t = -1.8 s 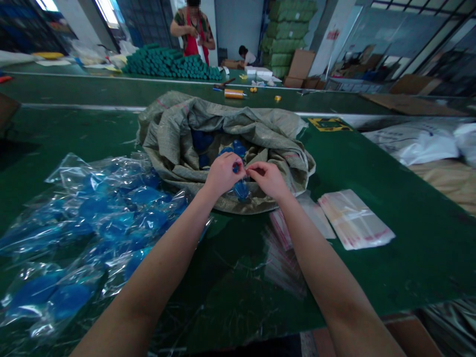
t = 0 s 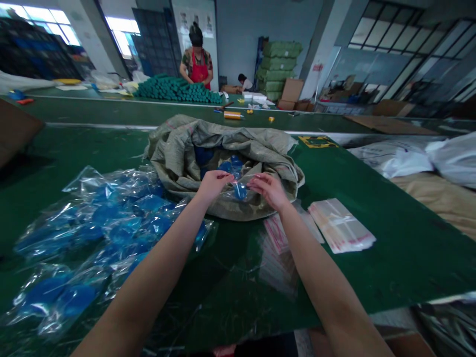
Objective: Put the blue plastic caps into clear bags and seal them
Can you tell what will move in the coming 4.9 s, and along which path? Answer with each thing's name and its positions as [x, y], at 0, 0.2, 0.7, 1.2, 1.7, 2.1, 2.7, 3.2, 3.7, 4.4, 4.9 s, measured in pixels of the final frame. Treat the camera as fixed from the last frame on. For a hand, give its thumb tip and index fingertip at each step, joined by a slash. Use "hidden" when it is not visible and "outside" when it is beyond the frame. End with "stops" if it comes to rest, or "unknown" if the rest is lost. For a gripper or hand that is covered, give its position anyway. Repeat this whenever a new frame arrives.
blue cap in clear bag: [239, 190] [242, 201] [241, 214] stops
left hand: [235, 177]/[234, 180] [238, 186]/[237, 189] [233, 200]/[233, 199] [235, 208]/[233, 200] [235, 212]/[232, 208] [235, 205]/[233, 198] [232, 205]/[232, 204] [229, 206]/[233, 208] [231, 207]/[233, 206] [233, 208]/[234, 203] [237, 215]/[239, 215]
right hand: [254, 180]/[255, 178] [256, 190]/[258, 189] [250, 203]/[252, 200] [253, 206]/[252, 204] [254, 204]/[254, 202] [254, 204]/[255, 203] [253, 206]/[255, 203] [258, 208]/[253, 208] [257, 208]/[253, 207] [254, 209]/[253, 207] [246, 220]/[248, 203]

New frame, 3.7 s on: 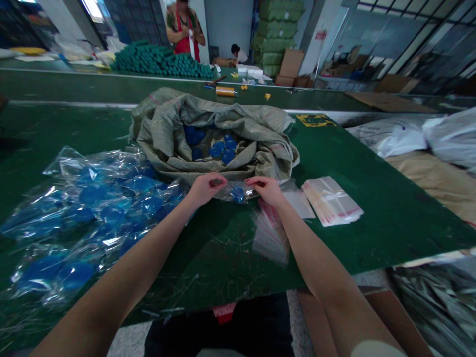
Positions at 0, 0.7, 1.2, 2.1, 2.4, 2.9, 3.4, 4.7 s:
left hand: [225, 185]/[227, 185] [227, 186]/[228, 182] [231, 192]/[233, 193] [230, 193]/[233, 196] [230, 197]/[233, 200] [228, 197]/[232, 202] [227, 197]/[232, 202] [229, 196]/[224, 190]
right hand: [251, 186]/[247, 185] [248, 187]/[247, 185] [240, 197]/[242, 181] [237, 197]/[239, 177] [237, 197]/[239, 178] [237, 197]/[238, 178] [246, 181]/[252, 188] [244, 196]/[244, 194]

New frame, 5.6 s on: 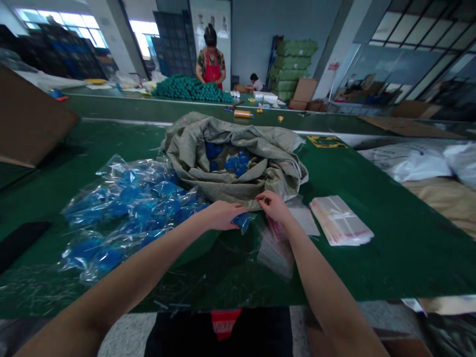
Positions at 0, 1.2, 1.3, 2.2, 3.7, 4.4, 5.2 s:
blue cap in clear bag: [242, 220] [185, 237] [185, 237] [185, 237] hidden hidden hidden
blue plastic cap: hidden hidden hidden [247, 186] [237, 203] stops
clear plastic bag: hidden [287, 220] [283, 220] [293, 215] [247, 195] [249, 194] [257, 193]
left hand: [238, 228]/[247, 211] [236, 197]/[234, 199] [236, 183]/[232, 184] [253, 185]/[246, 181] [247, 186]/[243, 181] [248, 193]/[247, 193] [254, 192]/[253, 189]
right hand: [259, 201]/[255, 200] [288, 208]/[292, 211] [286, 214]/[290, 216] [305, 194]/[307, 199] [253, 189]/[253, 190] [255, 196]/[251, 191] [258, 191]/[260, 194]

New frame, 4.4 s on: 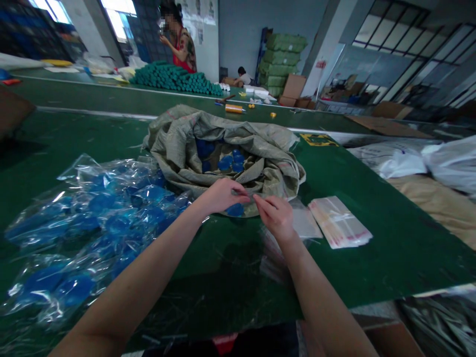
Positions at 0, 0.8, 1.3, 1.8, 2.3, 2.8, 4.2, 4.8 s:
clear plastic bag: [251, 200] [260, 199] [260, 200] [263, 196] [262, 194] [256, 193] [234, 178] [237, 168]
left hand: [250, 200]/[248, 199] [257, 199]/[255, 194] [253, 196]/[252, 193] [245, 197]/[241, 198] [250, 194]/[242, 192] [244, 193]/[242, 191] [230, 178]/[226, 183] [230, 174]/[225, 185]
right hand: [258, 203]/[253, 197] [262, 197]/[264, 200] [260, 205]/[262, 209] [259, 203]/[259, 205] [258, 201]/[261, 208] [252, 206]/[253, 207] [242, 176]/[240, 179] [246, 177]/[249, 181]

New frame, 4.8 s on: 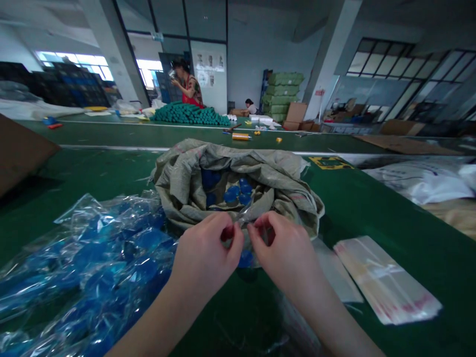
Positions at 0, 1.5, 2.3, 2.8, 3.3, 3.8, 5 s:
clear plastic bag: [244, 217] [247, 232] [244, 219] [239, 210] [241, 216] [245, 213] [242, 221]
left hand: [235, 226]/[228, 241] [239, 232]/[240, 229] [234, 230]/[229, 226] [237, 224]/[232, 232] [234, 232]/[226, 248] [231, 239]/[222, 253] [235, 243]/[226, 269]
right hand: [255, 227]/[259, 233] [257, 228]/[256, 228] [262, 222]/[259, 223] [248, 225]/[253, 231] [260, 229]/[264, 237] [268, 231]/[270, 240] [264, 239]/[269, 250]

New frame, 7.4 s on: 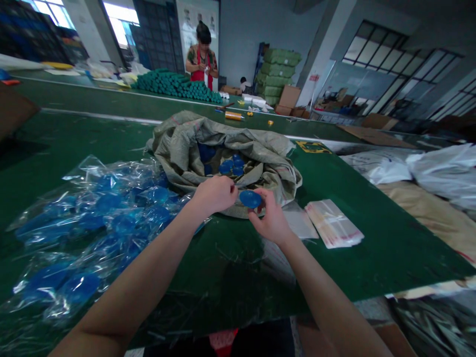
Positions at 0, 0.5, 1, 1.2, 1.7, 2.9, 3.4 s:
blue plastic cap: [250, 199] [246, 197] [247, 197] [247, 197] [247, 196] [243, 199] [236, 200]
right hand: [251, 211]/[253, 192] [248, 209]/[248, 193] [248, 204]/[249, 193] [248, 204]/[247, 192] [252, 203]/[248, 190] [253, 200]/[245, 189] [247, 198]/[246, 201]

